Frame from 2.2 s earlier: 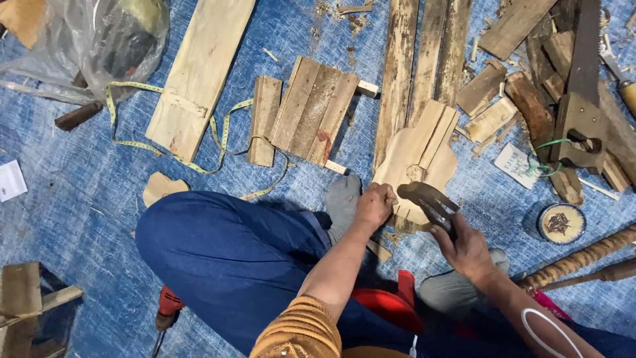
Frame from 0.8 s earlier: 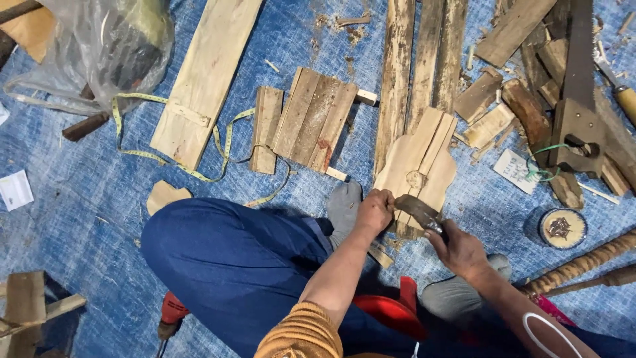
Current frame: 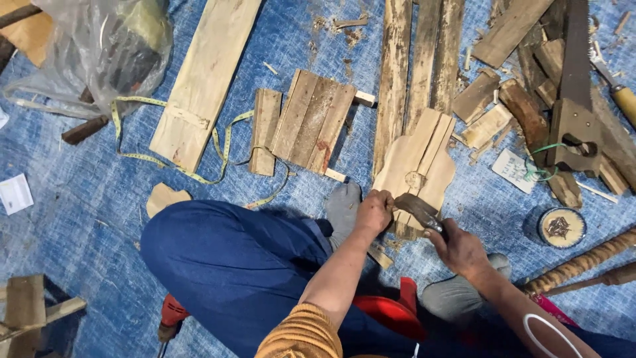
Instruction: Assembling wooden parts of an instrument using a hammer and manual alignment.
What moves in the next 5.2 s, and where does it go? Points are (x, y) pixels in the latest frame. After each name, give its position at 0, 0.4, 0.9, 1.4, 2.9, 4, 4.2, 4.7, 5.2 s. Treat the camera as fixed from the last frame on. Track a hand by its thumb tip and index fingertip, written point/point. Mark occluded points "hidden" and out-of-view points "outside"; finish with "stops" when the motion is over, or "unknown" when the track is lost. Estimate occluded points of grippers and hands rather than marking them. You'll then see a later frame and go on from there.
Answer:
claw hammer: (435, 224) (435, 224) (440, 223) (439, 228) (500, 217) stops
left hand: (391, 206)/(390, 207) (391, 204)/(390, 206) (389, 206)/(390, 206) (389, 206)/(389, 206) (386, 202)/(390, 192) (381, 200)/(372, 194) (382, 201)/(373, 192) (380, 208)/(375, 207) (391, 219)/(375, 209)
right hand: (427, 233)/(441, 233) (425, 233)/(441, 230) (430, 233)/(445, 234) (430, 239)/(445, 238) (419, 216)/(425, 201) (423, 224)/(437, 201) (424, 225)/(435, 202) (440, 196)/(451, 185) (437, 200)/(451, 179)

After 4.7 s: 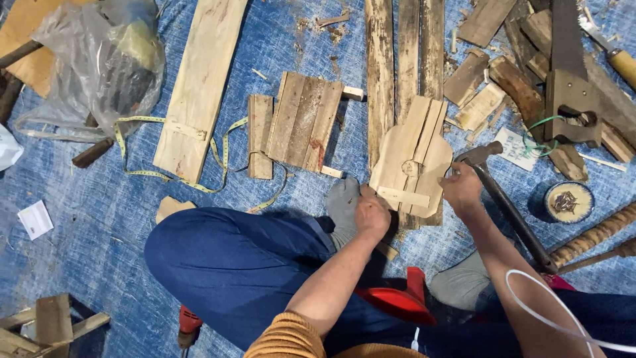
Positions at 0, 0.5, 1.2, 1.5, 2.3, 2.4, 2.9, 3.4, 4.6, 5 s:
left hand: (380, 198)/(376, 198) (393, 208)/(376, 200) (387, 192)/(372, 189) (388, 191)/(366, 183) (383, 175)/(365, 163) (377, 168)/(365, 158) (394, 196)/(385, 180) (397, 200)/(387, 175) (384, 163)/(373, 165) (405, 178)/(406, 164)
right hand: (441, 180)/(451, 167) (437, 185)/(450, 162) (437, 186)/(450, 168) (434, 190)/(448, 170) (443, 186)/(454, 174) (443, 188)/(444, 178) (422, 214)/(427, 187) (423, 207)/(426, 189) (431, 199)/(431, 186) (418, 195)/(414, 188)

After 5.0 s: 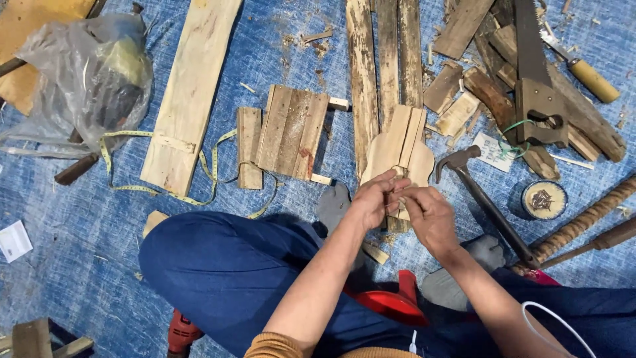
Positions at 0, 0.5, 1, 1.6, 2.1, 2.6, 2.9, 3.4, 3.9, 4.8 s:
left hand: (391, 183)/(390, 171) (404, 190)/(403, 173) (366, 196)/(361, 184) (367, 191)/(361, 190) (374, 192)/(369, 189) (389, 216)/(362, 184) (392, 215)/(364, 185) stops
right hand: (403, 199)/(399, 193) (410, 197)/(407, 190) (427, 208)/(427, 205) (418, 203)/(421, 202) (418, 204)/(418, 202) (417, 201)/(420, 200) stops

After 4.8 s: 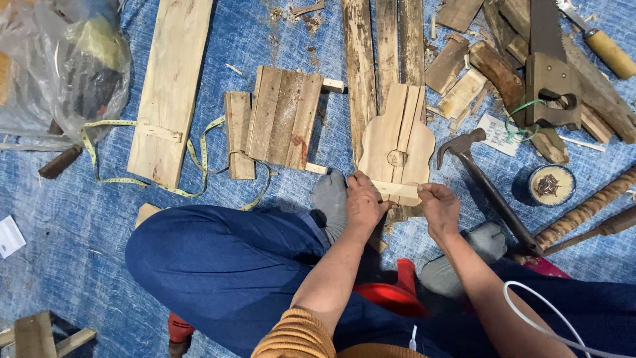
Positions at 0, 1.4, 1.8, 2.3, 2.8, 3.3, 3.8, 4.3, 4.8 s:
left hand: (393, 206)/(358, 175) (387, 200)/(376, 170) (382, 197)/(365, 173) (379, 198)/(359, 174) (399, 213)/(401, 190) (393, 217)/(400, 190) (395, 211)/(400, 188) stops

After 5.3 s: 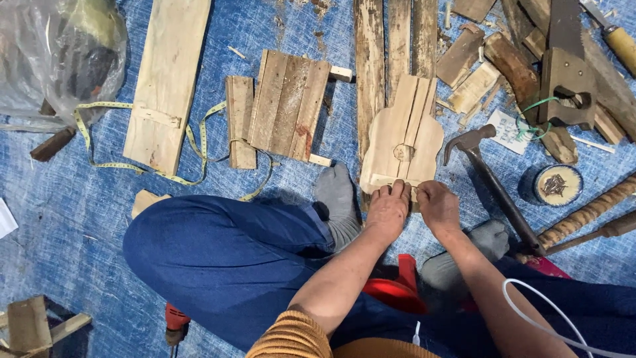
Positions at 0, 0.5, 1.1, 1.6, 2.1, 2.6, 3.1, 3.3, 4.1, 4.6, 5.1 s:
claw hammer: (491, 179) (491, 179) (491, 179) (491, 179) (491, 179) (491, 179) (491, 179) (491, 179) (491, 179) (485, 182) (462, 216)
small thin wooden strip: (394, 182) (394, 182) (384, 182) (383, 181) (384, 182) (384, 181) (383, 182) (385, 182) (381, 182) stops
left hand: (398, 206)/(407, 185) (399, 206)/(408, 186) (401, 197)/(409, 188) (404, 190)/(411, 186) (403, 191)/(409, 187) (401, 191)/(408, 188) (401, 190)/(407, 189) (408, 189)/(411, 187) stops
right hand: (420, 191)/(419, 188) (416, 192)/(416, 193) (415, 193)/(414, 192) (414, 194)/(414, 191) (418, 189)/(414, 186) (421, 192)/(416, 189) (419, 191)/(416, 189) (420, 190)/(415, 188) (417, 190)/(416, 186) (472, 178)/(479, 165) (451, 217)/(460, 208)

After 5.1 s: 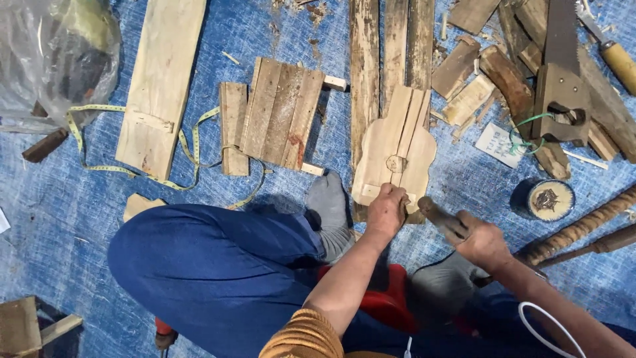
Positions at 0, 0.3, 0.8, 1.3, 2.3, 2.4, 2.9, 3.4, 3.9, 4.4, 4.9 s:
claw hammer: (457, 230) (446, 229) (443, 228) (444, 229) (446, 228) (450, 228) (451, 231) (445, 229) (444, 227) (451, 224) (444, 223)
right hand: (446, 231)/(456, 221) (445, 231)/(448, 223) (434, 231)/(441, 220) (434, 230)/(444, 223) (437, 231)/(445, 222) (439, 229)/(450, 227) (441, 229)/(452, 227) (428, 225)/(439, 222) (435, 222)/(444, 225) (444, 228)/(451, 225) (437, 227)/(447, 221)

